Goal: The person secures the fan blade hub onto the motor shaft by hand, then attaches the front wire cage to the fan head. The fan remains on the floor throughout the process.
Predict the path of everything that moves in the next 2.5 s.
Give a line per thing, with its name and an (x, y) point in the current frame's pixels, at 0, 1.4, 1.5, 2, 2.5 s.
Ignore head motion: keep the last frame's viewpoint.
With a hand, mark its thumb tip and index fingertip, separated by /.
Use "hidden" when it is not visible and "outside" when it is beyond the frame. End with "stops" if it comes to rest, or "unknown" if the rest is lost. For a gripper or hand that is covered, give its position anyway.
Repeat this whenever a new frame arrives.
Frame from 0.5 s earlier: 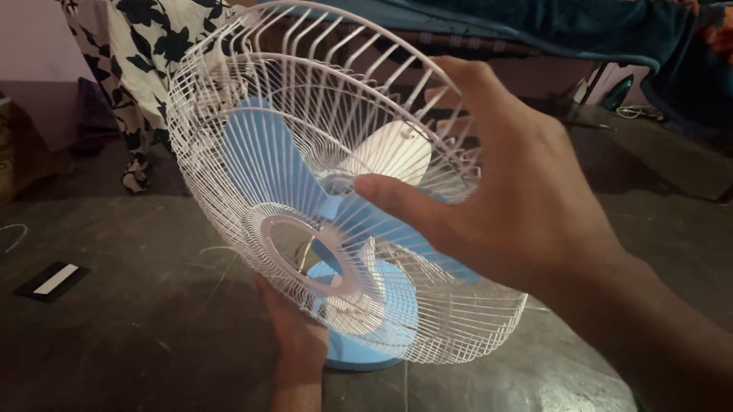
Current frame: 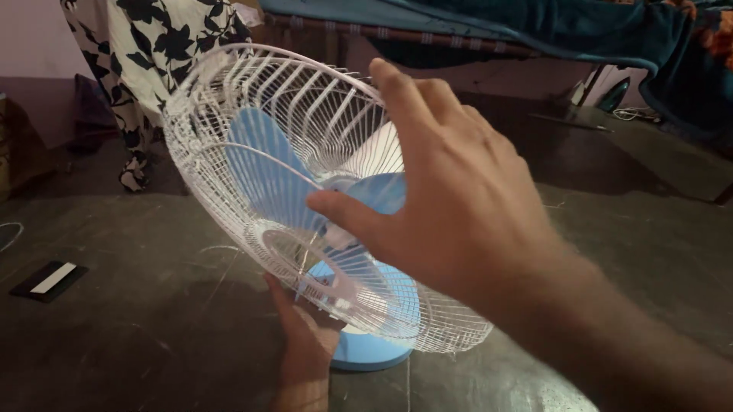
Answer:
blue and white table fan: (326, 229) (414, 195) (421, 199) (461, 240) (457, 254)
left hand: (265, 276)/(309, 250) (302, 235)/(302, 232) (314, 224)/(303, 222) (398, 232)/(380, 223) (407, 239)/(360, 230)
right hand: (321, 212)/(392, 63) (556, 103)/(554, 112) (584, 127)/(574, 146) (624, 251)/(623, 255) (596, 276)/(594, 271)

